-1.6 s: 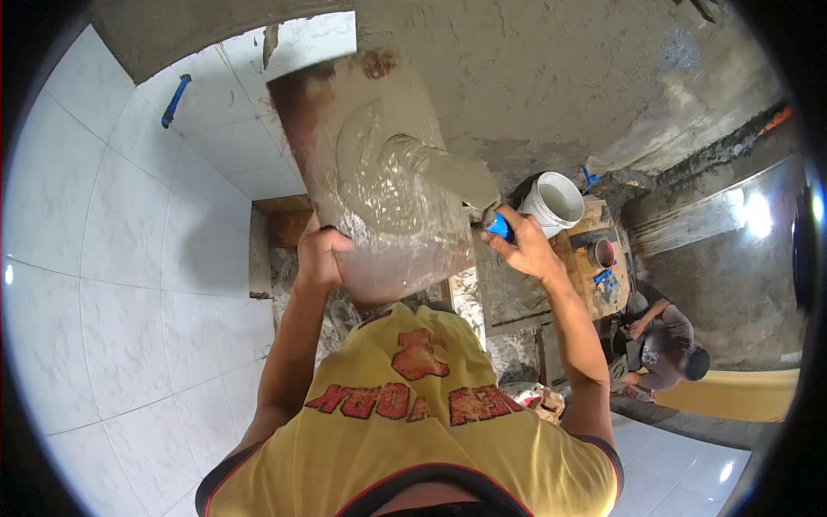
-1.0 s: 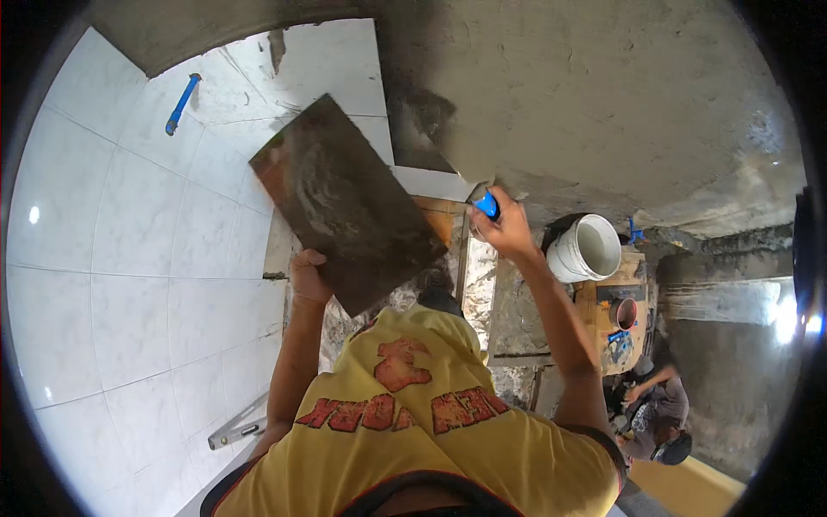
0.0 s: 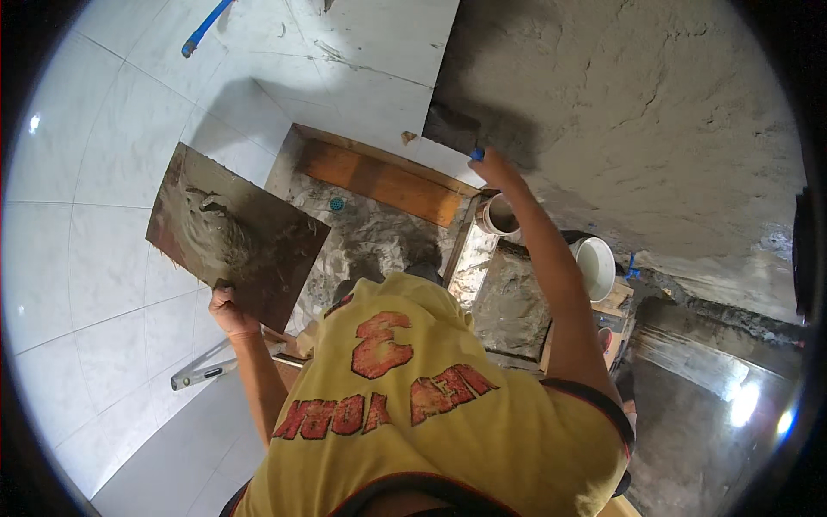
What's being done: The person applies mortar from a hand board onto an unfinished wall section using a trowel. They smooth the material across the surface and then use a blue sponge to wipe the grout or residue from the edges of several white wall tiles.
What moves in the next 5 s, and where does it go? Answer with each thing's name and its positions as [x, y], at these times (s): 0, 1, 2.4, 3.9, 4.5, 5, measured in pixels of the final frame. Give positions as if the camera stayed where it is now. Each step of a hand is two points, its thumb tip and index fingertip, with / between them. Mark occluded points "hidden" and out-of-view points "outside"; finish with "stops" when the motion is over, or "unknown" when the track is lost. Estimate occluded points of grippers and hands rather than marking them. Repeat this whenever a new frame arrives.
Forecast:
rectangular wooden mortar board: [234, 237] [238, 233] [231, 264] [218, 250] [237, 258] [247, 245]
steel trowel with blue handle: [465, 140] [473, 155] [453, 176] [448, 166] [453, 140] [462, 149]
left hand: [228, 289]/[228, 258] [232, 287]/[228, 252] [232, 317]/[226, 283] [212, 297]/[214, 269] [236, 308]/[235, 277] [245, 295]/[240, 271]
right hand: [470, 159]/[484, 154] [482, 175]/[488, 168] [453, 205]/[464, 191] [440, 183]/[450, 182] [455, 153]/[463, 143] [468, 169]/[475, 162]

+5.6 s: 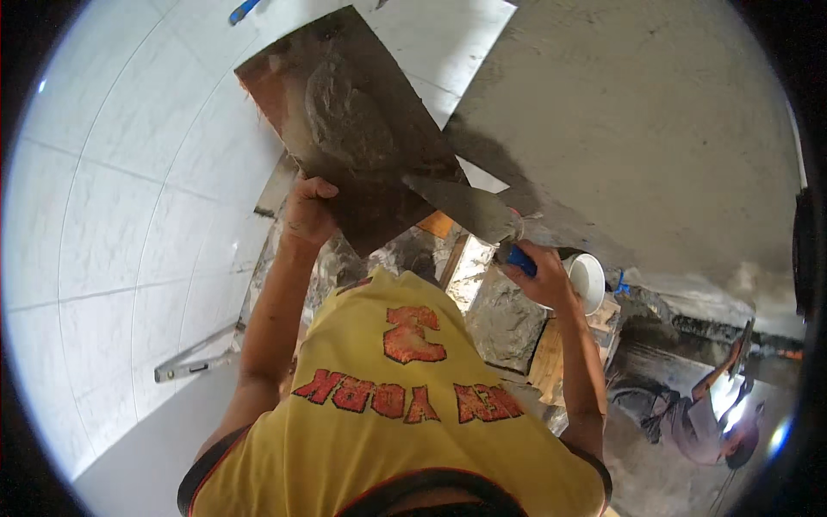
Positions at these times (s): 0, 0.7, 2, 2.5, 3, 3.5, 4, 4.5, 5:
rectangular wooden mortar board: [351, 127] [407, 150] [216, 257] [217, 263] [210, 262] [264, 197] [418, 106] [417, 154] [241, 213]
steel trowel with blue handle: [481, 220] [517, 190] [471, 145] [458, 161] [460, 157] [515, 137] [521, 194] [535, 169] [468, 172]
left hand: [332, 190]/[345, 144] [378, 200]/[394, 166] [223, 301]/[219, 274] [225, 309]/[219, 281] [219, 305]/[215, 278] [265, 247]/[268, 211] [370, 169]/[391, 122] [378, 203]/[395, 171] [234, 271]/[235, 235]
right hand: [508, 261]/[514, 243] [509, 223]/[519, 209] [480, 150]/[493, 154] [458, 183]/[466, 181] [458, 168]/[466, 168] [510, 159]/[522, 169] [521, 240]/[534, 223] [530, 199]/[542, 189] [466, 196]/[479, 191]

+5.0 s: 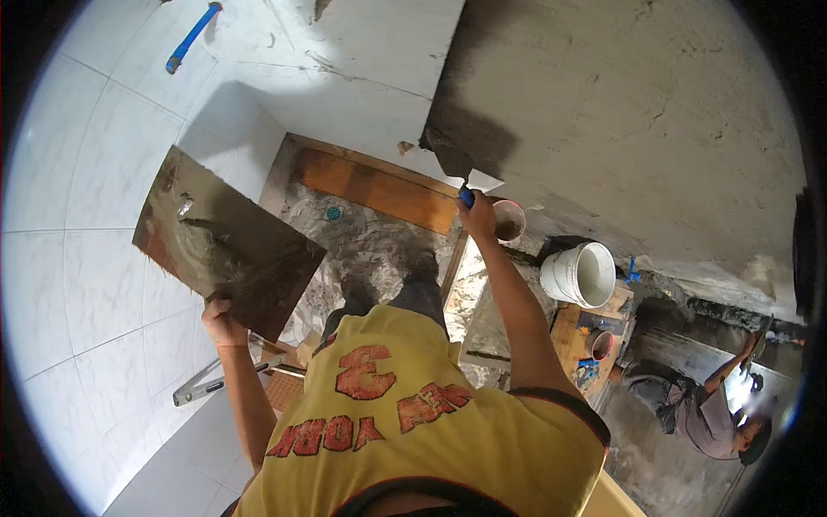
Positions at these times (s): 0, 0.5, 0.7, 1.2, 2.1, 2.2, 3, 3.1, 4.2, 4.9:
rectangular wooden mortar board: [226, 243] [212, 268] [214, 263] [214, 274] [217, 274] [218, 270] [344, 115] [364, 109] [203, 247] [220, 248]
steel trowel with blue handle: [459, 171] [461, 136] [471, 117] [460, 155] [456, 125] [460, 118] [500, 209] [509, 199] [471, 152] [499, 69]
left hand: [226, 302]/[223, 266] [217, 319]/[209, 283] [220, 315]/[211, 282] [222, 328]/[212, 298] [225, 320]/[220, 290] [225, 316]/[219, 283] [325, 191]/[338, 135] [341, 191]/[355, 135] [213, 301]/[204, 266] [228, 297]/[218, 262]
right hand: [459, 196]/[473, 189] [464, 145]/[474, 142] [473, 134]/[489, 139] [470, 173]/[471, 165] [464, 135]/[473, 134] [469, 130]/[480, 131] [513, 265]/[530, 236] [518, 258]/[535, 231] [472, 175]/[487, 167] [513, 86]/[530, 87]

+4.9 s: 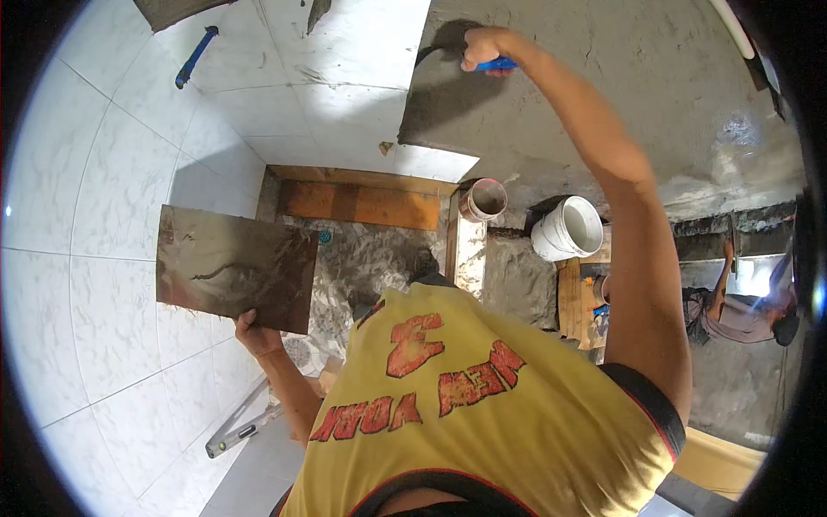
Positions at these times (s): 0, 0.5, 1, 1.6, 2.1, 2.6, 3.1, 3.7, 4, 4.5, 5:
rectangular wooden mortar board: [236, 268] [234, 270] [227, 291] [238, 269] [285, 211] [418, 86] [344, 163] [205, 294] [219, 280] [221, 278] [213, 283]
steel trowel with blue handle: [459, 56] [456, 127] [437, 115] [447, 74] [537, 47] [504, 135] [506, 95] [464, 94] [458, 34] [476, 103] [464, 100]
left hand: [253, 314]/[236, 284] [252, 315]/[233, 287] [247, 331]/[233, 304] [253, 313]/[237, 286] [299, 269]/[283, 226] [395, 148]/[400, 104] [341, 224]/[335, 185] [230, 332]/[211, 307] [243, 321]/[222, 297] [244, 318]/[222, 292] [236, 324]/[217, 297]
right hand: [473, 66]/[485, 64] [470, 140]/[477, 134] [448, 124]/[453, 117] [463, 78]/[472, 77] [547, 75]/[564, 78] [529, 178]/[537, 158] [510, 128]/[523, 117] [472, 109]/[487, 99] [472, 46]/[486, 34] [486, 119]/[500, 109] [471, 114]/[482, 106]

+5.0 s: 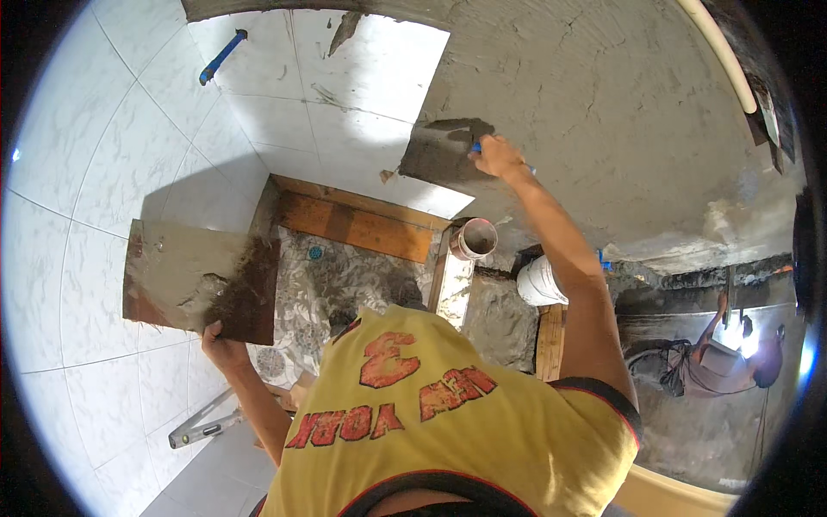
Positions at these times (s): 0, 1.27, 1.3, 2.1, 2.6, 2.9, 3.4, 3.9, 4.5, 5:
rectangular wooden mortar board: [202, 280] [207, 265] [206, 270] [210, 282] [218, 277] [231, 265] [322, 154] [415, 111] [204, 237] [197, 274]
steel trowel with blue handle: [468, 140] [461, 161] [456, 160] [444, 124] [466, 83] [499, 51] [480, 198] [467, 160] [477, 138] [480, 93]
left hand: [218, 325]/[203, 295] [222, 310]/[206, 279] [222, 312]/[205, 282] [226, 319]/[213, 294] [233, 317]/[222, 290] [245, 310]/[234, 277] [312, 211]/[312, 165] [380, 191]/[391, 141] [217, 290]/[205, 256] [216, 320]/[198, 291]
right hand: [473, 155]/[485, 147] [476, 184]/[476, 177] [470, 183]/[470, 176] [459, 140]/[464, 136] [491, 92]/[491, 81] [535, 63]/[536, 45] [499, 224]/[507, 206] [484, 194]/[495, 173] [488, 167]/[504, 158] [494, 111]/[507, 96]

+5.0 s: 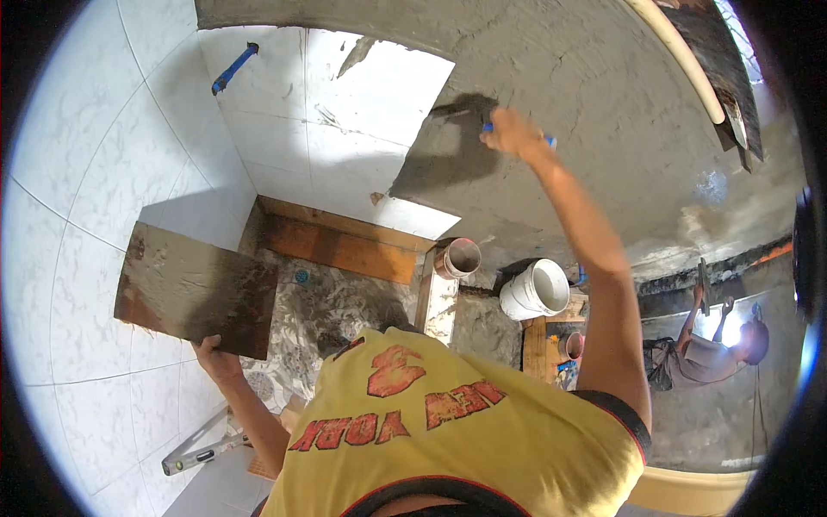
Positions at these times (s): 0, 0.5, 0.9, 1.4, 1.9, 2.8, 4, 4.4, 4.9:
rectangular wooden mortar board: [196, 290] [206, 295] [212, 284] [207, 283] [212, 292] [215, 281] [215, 287] [219, 280] [209, 297]
steel trowel with blue handle: [476, 119] [492, 69] [526, 60] [463, 157] [469, 117] [488, 152] [531, 64] [461, 169] [436, 158]
left hand: [217, 337]/[196, 307] [227, 341]/[205, 310] [230, 333]/[210, 301] [226, 335]/[204, 301] [229, 336]/[208, 305] [232, 333]/[211, 297] [234, 334]/[213, 302] [232, 328]/[211, 295] [221, 338]/[204, 308]
right hand: [489, 136]/[499, 121] [512, 76]/[521, 63] [543, 80]/[555, 65] [472, 174]/[480, 165] [487, 131]/[492, 122] [504, 167]/[507, 156] [554, 88]/[558, 73] [469, 193]/[476, 185] [445, 177]/[446, 172]

